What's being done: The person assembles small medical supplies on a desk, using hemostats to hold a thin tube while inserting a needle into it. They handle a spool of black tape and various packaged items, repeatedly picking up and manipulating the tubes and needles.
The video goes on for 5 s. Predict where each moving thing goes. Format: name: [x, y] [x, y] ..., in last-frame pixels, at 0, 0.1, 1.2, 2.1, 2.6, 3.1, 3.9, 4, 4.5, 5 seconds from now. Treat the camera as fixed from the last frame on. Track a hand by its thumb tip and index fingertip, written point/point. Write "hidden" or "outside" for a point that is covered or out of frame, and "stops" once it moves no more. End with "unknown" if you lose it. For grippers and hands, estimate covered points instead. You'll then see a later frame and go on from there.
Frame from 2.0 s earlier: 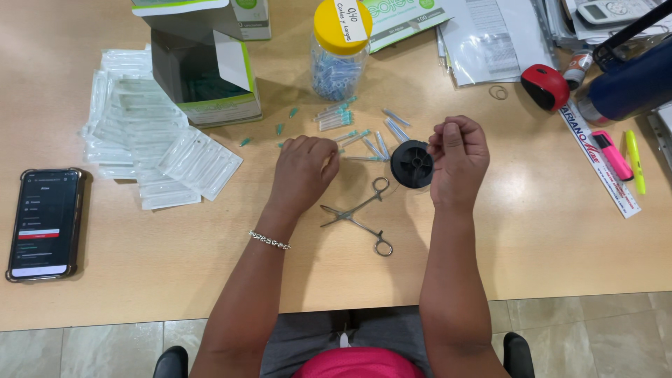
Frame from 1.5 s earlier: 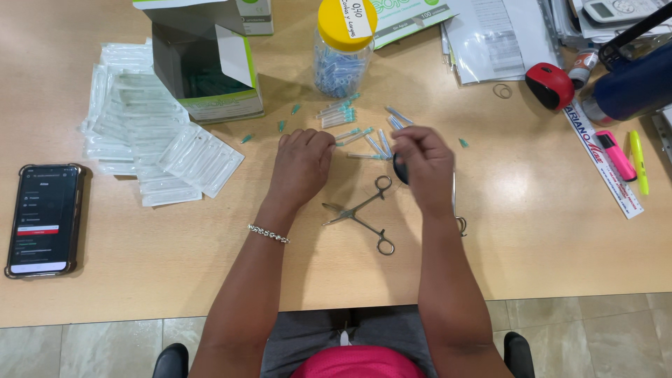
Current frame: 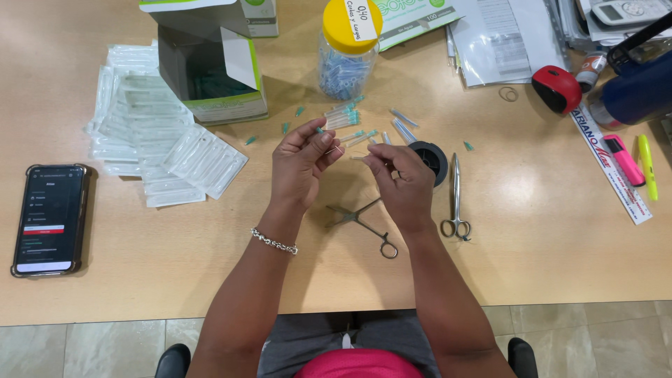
thin suture thread: [366, 150] [365, 150] [356, 161] [354, 159] [358, 162] [357, 162] stops
left hand: [329, 136]/[323, 121] [330, 135]/[324, 121] [339, 138]/[331, 128] stops
right hand: [366, 158]/[371, 148] [364, 158]/[368, 150] [363, 167]/[365, 168] [360, 163]/[361, 165] [365, 163]/[367, 167] [365, 166]/[367, 167] [364, 165]/[364, 167] [364, 166]/[364, 166] [363, 166]/[364, 168] [357, 162]/[360, 158]

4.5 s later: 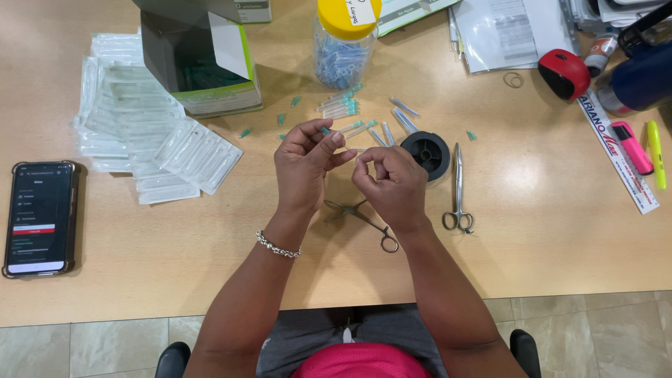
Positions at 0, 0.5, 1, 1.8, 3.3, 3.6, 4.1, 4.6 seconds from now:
needle with green hub: [330, 134] [327, 134] [324, 132] [321, 131] [351, 146] [368, 162] [354, 149] [335, 136]
thin suture thread: [355, 154] [351, 152] [352, 152] [350, 153] [368, 150] hidden hidden hidden
left hand: [339, 133]/[331, 122] [337, 132]/[329, 122] [333, 130]/[322, 116] [331, 129]/[317, 115] [359, 148]/[352, 132] [376, 167]/[372, 152] [364, 156]/[360, 143] [341, 142]/[336, 126]
right hand: [362, 159]/[363, 162] [356, 155]/[359, 152] [358, 156]/[360, 154] [355, 156]/[358, 155] [365, 150]/[375, 134] [393, 139]/[391, 140] [554, 122]/[548, 123] [384, 167]/[369, 139]

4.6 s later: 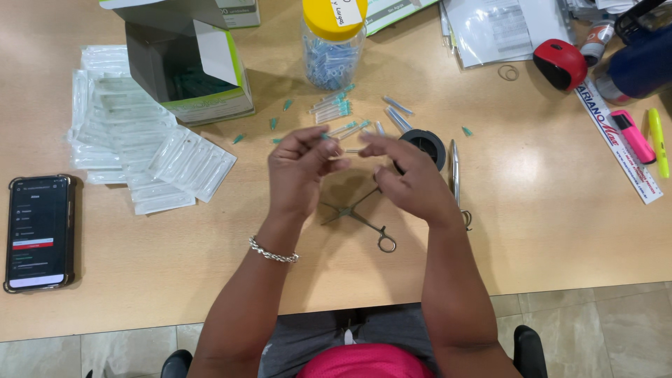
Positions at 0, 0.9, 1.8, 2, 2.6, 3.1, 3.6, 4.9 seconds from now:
needle with green hub: [327, 139] [241, 114] [362, 174] [361, 172] [362, 173] [360, 173] [360, 172] [344, 152]
left hand: [333, 144]/[327, 128] [249, 113]/[240, 105] [368, 184]/[366, 168] [366, 180]/[364, 165] [369, 178]/[367, 164] [368, 177]/[365, 164] [368, 178]/[364, 164] [348, 156]/[343, 142]
right hand: [377, 167]/[361, 140] [462, 125]/[458, 118] [421, 125]/[415, 124] [447, 115]/[443, 109] [365, 151]/[368, 149] [360, 154]/[362, 149] [372, 145]/[374, 141] [348, 168]/[357, 142]

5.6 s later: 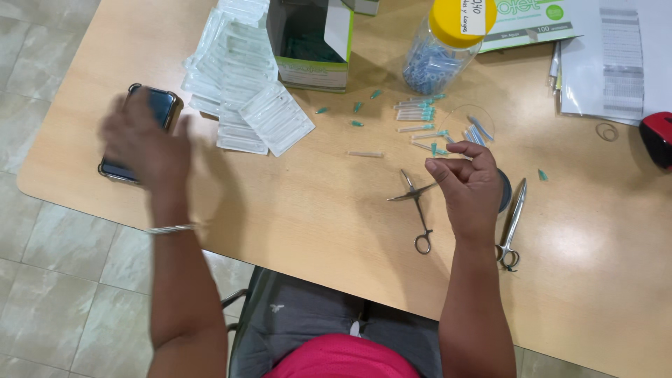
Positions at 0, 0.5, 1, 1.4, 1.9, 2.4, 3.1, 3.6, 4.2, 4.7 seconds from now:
needle with green hub: [437, 152] [436, 152] [424, 153] [398, 128] [413, 144] [418, 154] [421, 158] stops
left hand: [187, 118]/[142, 91] [315, 142]/[309, 115] [422, 158]/[423, 150] [401, 129]/[403, 129] [412, 149]/[415, 138] [420, 160]/[423, 144] [420, 165]/[426, 149] stops
right hand: [429, 162]/[449, 151] [431, 163]/[456, 146] [428, 159]/[456, 145] [406, 149]/[442, 117] [435, 144]/[432, 130] [430, 145]/[429, 132] [433, 141]/[434, 139] stops

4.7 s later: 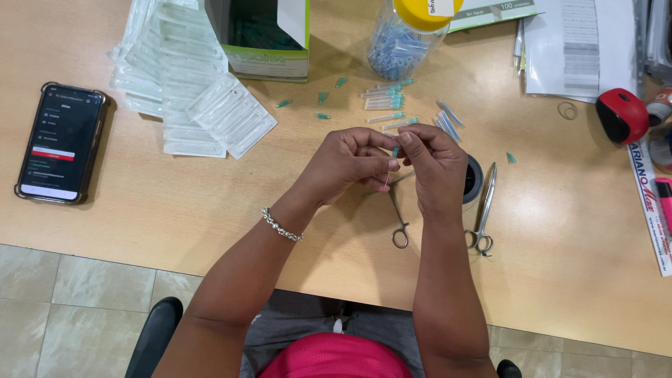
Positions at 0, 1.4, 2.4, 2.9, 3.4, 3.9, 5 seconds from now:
needle with green hub: [395, 155] [397, 155] [394, 149] [390, 148] [326, 84] [353, 97] [363, 105]
steel hemostat forceps: [393, 192] [393, 192] [393, 192] [393, 192] [393, 192] [393, 192] [367, 234]
thin suture thread: hidden hidden hidden hidden [360, 129] [363, 141] [366, 155]
left hand: [394, 166]/[398, 148] [395, 167]/[398, 147] [390, 159]/[393, 146] [388, 155]/[390, 146] [302, 86]/[304, 80] [332, 98]/[328, 93] [346, 106]/[343, 105]
right hand: [404, 133]/[405, 130] [407, 132]/[406, 135] [403, 130]/[403, 126] [398, 134]/[396, 128] [398, 209]/[407, 179] [385, 236]/[396, 194] [398, 262]/[396, 244]

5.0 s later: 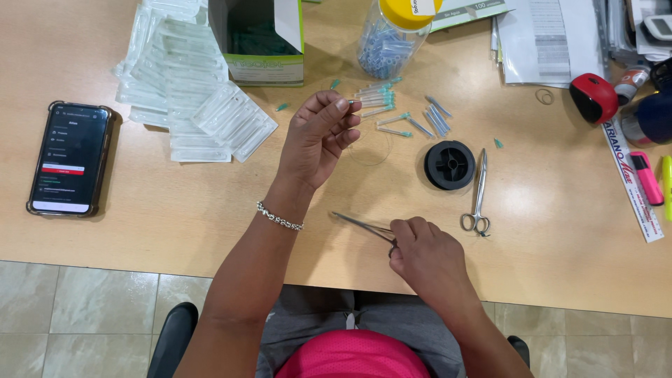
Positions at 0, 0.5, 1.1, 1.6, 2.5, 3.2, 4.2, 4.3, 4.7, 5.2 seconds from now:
needle with green hub: [359, 101] [347, 93] [359, 102] [361, 103] [367, 110] stops
steel hemostat forceps: [370, 227] [374, 169] [364, 137] [370, 137] [374, 134] [371, 137] [372, 136] [373, 138] [372, 136] [370, 141]
left hand: [344, 103]/[341, 102] [332, 94]/[330, 96] [348, 103]/[342, 107] [353, 104]/[355, 101] [363, 110]/[365, 108] [359, 110]/[362, 108] [359, 107]/[365, 106] [360, 105]/[366, 106] [362, 112]/[368, 115] [361, 109]/[365, 110]
right hand: [402, 250]/[399, 233] [350, 225]/[369, 203] [347, 185]/[359, 179] [349, 180]/[364, 176] [361, 178]/[366, 179] [359, 185]/[365, 182] [360, 181]/[367, 180] [360, 183]/[367, 182] [378, 187]/[368, 193] [348, 175]/[368, 178]

